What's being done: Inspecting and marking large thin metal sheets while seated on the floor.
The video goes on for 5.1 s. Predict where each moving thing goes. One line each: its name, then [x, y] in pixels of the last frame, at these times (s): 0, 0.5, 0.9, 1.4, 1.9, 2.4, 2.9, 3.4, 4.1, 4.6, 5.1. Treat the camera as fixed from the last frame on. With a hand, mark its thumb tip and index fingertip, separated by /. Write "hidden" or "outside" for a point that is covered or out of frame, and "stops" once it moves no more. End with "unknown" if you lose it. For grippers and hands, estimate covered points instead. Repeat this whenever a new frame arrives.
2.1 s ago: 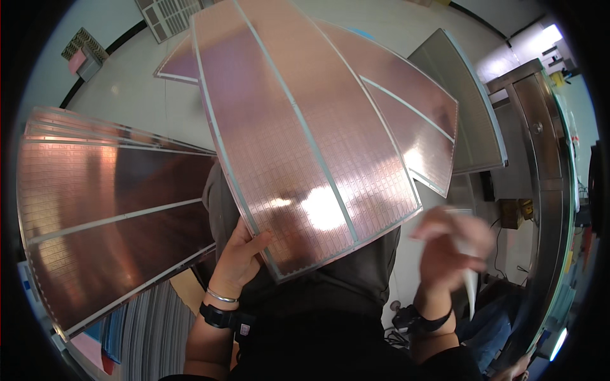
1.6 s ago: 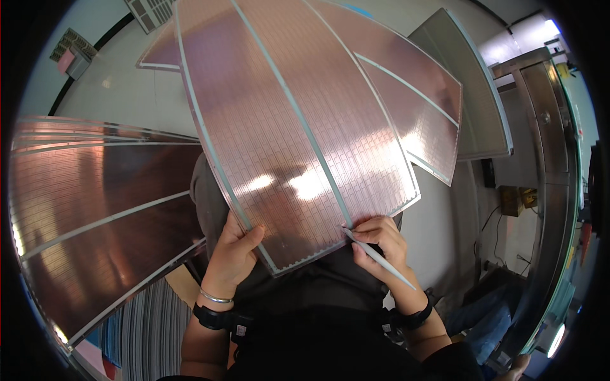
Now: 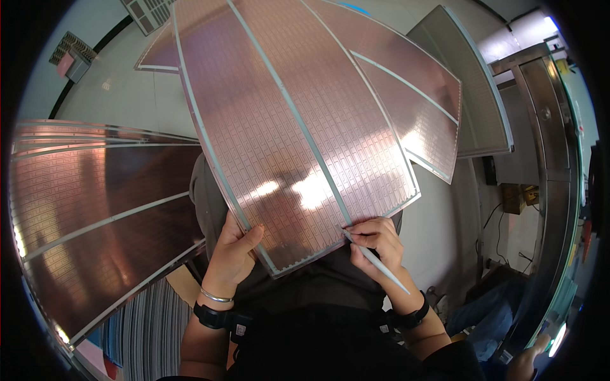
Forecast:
large copper sheet: [286, 97] [287, 95] [286, 96] [286, 98] [286, 98] [286, 98] [285, 96] [284, 97] [286, 97] [281, 91] [271, 99]
white pen-shaped craft knife: [376, 261] [369, 263] [374, 258] [376, 262] [372, 260] [376, 262] [375, 258] [375, 262] [370, 264] [375, 259] [458, 150]
left hand: [262, 228]/[256, 195] [263, 229]/[256, 194] [263, 229]/[257, 194] [263, 230]/[257, 195] [264, 230]/[256, 195] [264, 230]/[258, 194] [264, 230]/[258, 195] [264, 231]/[257, 195] [263, 231]/[254, 196] [261, 230]/[252, 198] [226, 247]/[222, 202]
right hand: [353, 242]/[360, 240] [352, 242]/[357, 242] [353, 239]/[360, 239] [354, 241]/[360, 240] [352, 240]/[358, 239] [354, 242]/[361, 241] [353, 240]/[359, 239] [351, 243]/[357, 242] [350, 244]/[355, 242] [351, 244]/[358, 238] [450, 136]/[434, 115]

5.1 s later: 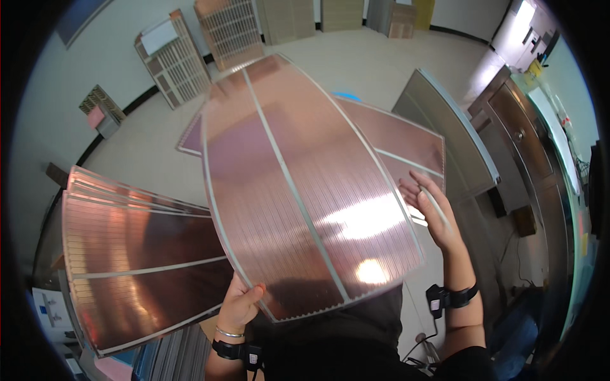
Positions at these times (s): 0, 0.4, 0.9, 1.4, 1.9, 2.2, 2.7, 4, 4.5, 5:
large copper sheet: [291, 186] [319, 160] [308, 111] [295, 178] [301, 180] [300, 182] [311, 186] [412, 188] [422, 198] [387, 284]
white pen-shaped craft knife: [433, 202] [435, 163] [428, 186] [505, 172] [505, 181] [502, 185] [510, 195] [537, 245] [550, 245] hidden
left hand: [261, 291]/[257, 261] [244, 290]/[247, 261] [229, 265]/[223, 243] [202, 276]/[196, 259] [204, 278]/[197, 259] [202, 278]/[197, 260] [196, 273]/[197, 258] [202, 263]/[212, 263] [209, 204]/[219, 197] [146, 245]/[153, 233]
right hand: [422, 193]/[412, 179] [406, 144]/[384, 140] [405, 152]/[392, 134] [494, 137]/[486, 131] [494, 147]/[486, 140] [491, 149]/[483, 141] [497, 161]/[490, 154] [539, 214]/[539, 198] [547, 217]/[535, 205] [556, 226]/[560, 209]

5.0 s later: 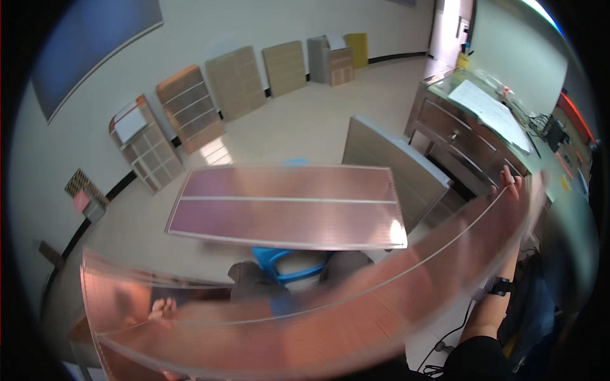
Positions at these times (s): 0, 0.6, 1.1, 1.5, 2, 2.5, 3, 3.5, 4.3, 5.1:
large copper sheet: [348, 300] [290, 294] [293, 291] [297, 288] [301, 286] [294, 286] [304, 276] [384, 244] [284, 246] [151, 335]
white pen-shaped craft knife: hidden hidden hidden hidden hidden [503, 266] [500, 268] [496, 265] [536, 256] [230, 379]
left hand: [157, 311]/[161, 302] [191, 308]/[200, 295] [211, 330]/[224, 322] [220, 335]/[224, 324] [216, 331]/[220, 326] [209, 331]/[211, 325] [208, 332]/[211, 328] [210, 335]/[215, 329] [253, 331]/[239, 322] [221, 364]/[218, 353]
right hand: [516, 194]/[514, 178] [444, 249]/[436, 231] [440, 251]/[428, 236] [449, 255]/[436, 244] [483, 233]/[470, 225] [499, 235]/[492, 231] [494, 236]/[485, 228] [488, 238]/[481, 221] [512, 193]/[499, 167] [223, 380]/[188, 358]

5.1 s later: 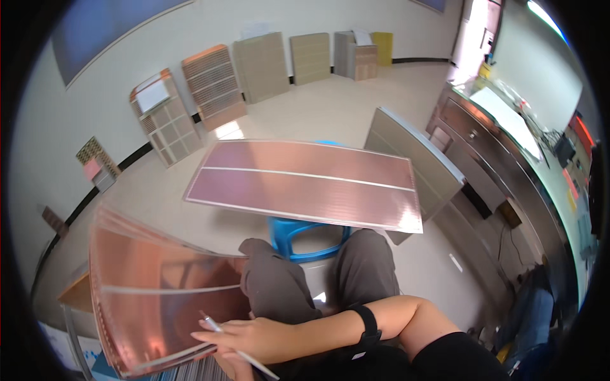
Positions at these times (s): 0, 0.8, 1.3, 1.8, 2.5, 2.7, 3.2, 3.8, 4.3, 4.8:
large copper sheet: [305, 176] [305, 176] [321, 188] [323, 217] [304, 222] [296, 225] [296, 227] [310, 224] [314, 221] [318, 236]
white pen-shaped craft knife: [240, 351] [433, 239] [431, 242] [443, 276] [437, 291] [435, 293] [447, 272] [447, 266] [447, 262] [456, 274]
left hand: [224, 339]/[222, 326] [259, 248]/[271, 254] [281, 230]/[286, 228] [272, 227]/[270, 227] [251, 233]/[258, 229] [245, 239]/[253, 234] [245, 243]/[254, 238] [249, 241]/[260, 237] [268, 244]/[270, 236] [261, 258]/[257, 246]
right hand: [231, 353]/[199, 324] [426, 229]/[425, 225] [419, 232]/[419, 230] [423, 274]/[420, 262] [419, 285]/[420, 282] [417, 290]/[422, 289] [435, 257]/[428, 248] [439, 247]/[431, 239] [435, 246]/[428, 247] [453, 254]/[447, 259]

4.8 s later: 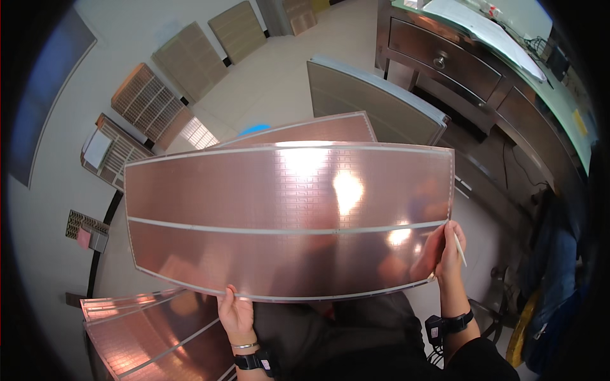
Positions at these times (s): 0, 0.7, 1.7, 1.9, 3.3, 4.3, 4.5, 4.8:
large copper sheet: [291, 231] [294, 235] [261, 219] [252, 208] [258, 239] [274, 235] [284, 252] [276, 256]
white pen-shaped craft knife: [459, 248] [463, 248] [422, 196] [399, 184] [440, 199] [440, 192] [440, 197] [432, 195]
left hand: [228, 291]/[221, 279] [231, 296]/[225, 282] [298, 303]/[296, 290] [313, 301]/[310, 293] [319, 325]/[324, 322] [322, 322]/[325, 314] [241, 310]/[233, 293] [230, 305]/[219, 293]
right hand: [451, 222]/[444, 230] [454, 223]/[447, 230] [414, 178]/[413, 165] [387, 168]/[386, 164] [424, 176]/[428, 176] [421, 178]/[423, 179] [420, 184]/[425, 187] [412, 185]/[420, 189]

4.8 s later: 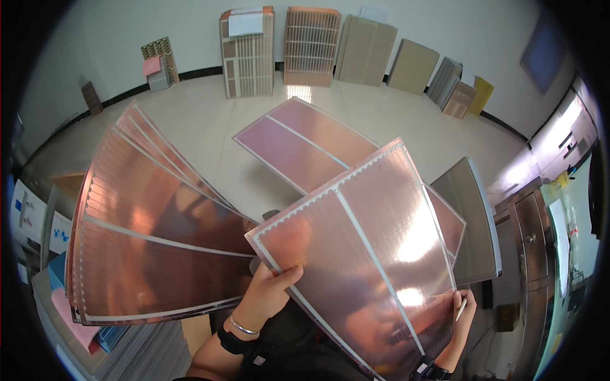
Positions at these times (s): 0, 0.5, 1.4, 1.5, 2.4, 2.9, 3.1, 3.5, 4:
large copper sheet: [376, 265] [374, 264] [357, 279] [360, 279] [343, 292] [343, 288] [343, 287] stops
white pen-shaped craft knife: [461, 308] [460, 311] [447, 312] [449, 312] [443, 302] [414, 279] [416, 279] stops
left hand: [301, 268]/[297, 248] [294, 270]/[291, 255] [265, 273]/[269, 248] [264, 273]/[269, 249] [247, 277]/[257, 265] [254, 275]/[264, 246] [255, 275]/[265, 246] [254, 277]/[265, 250] [254, 280]/[262, 266]
right hand: [458, 292]/[457, 298] [458, 292]/[457, 299] [448, 295]/[448, 299] [449, 296]/[449, 299] [434, 286]/[436, 272] [401, 263]/[407, 259] stops

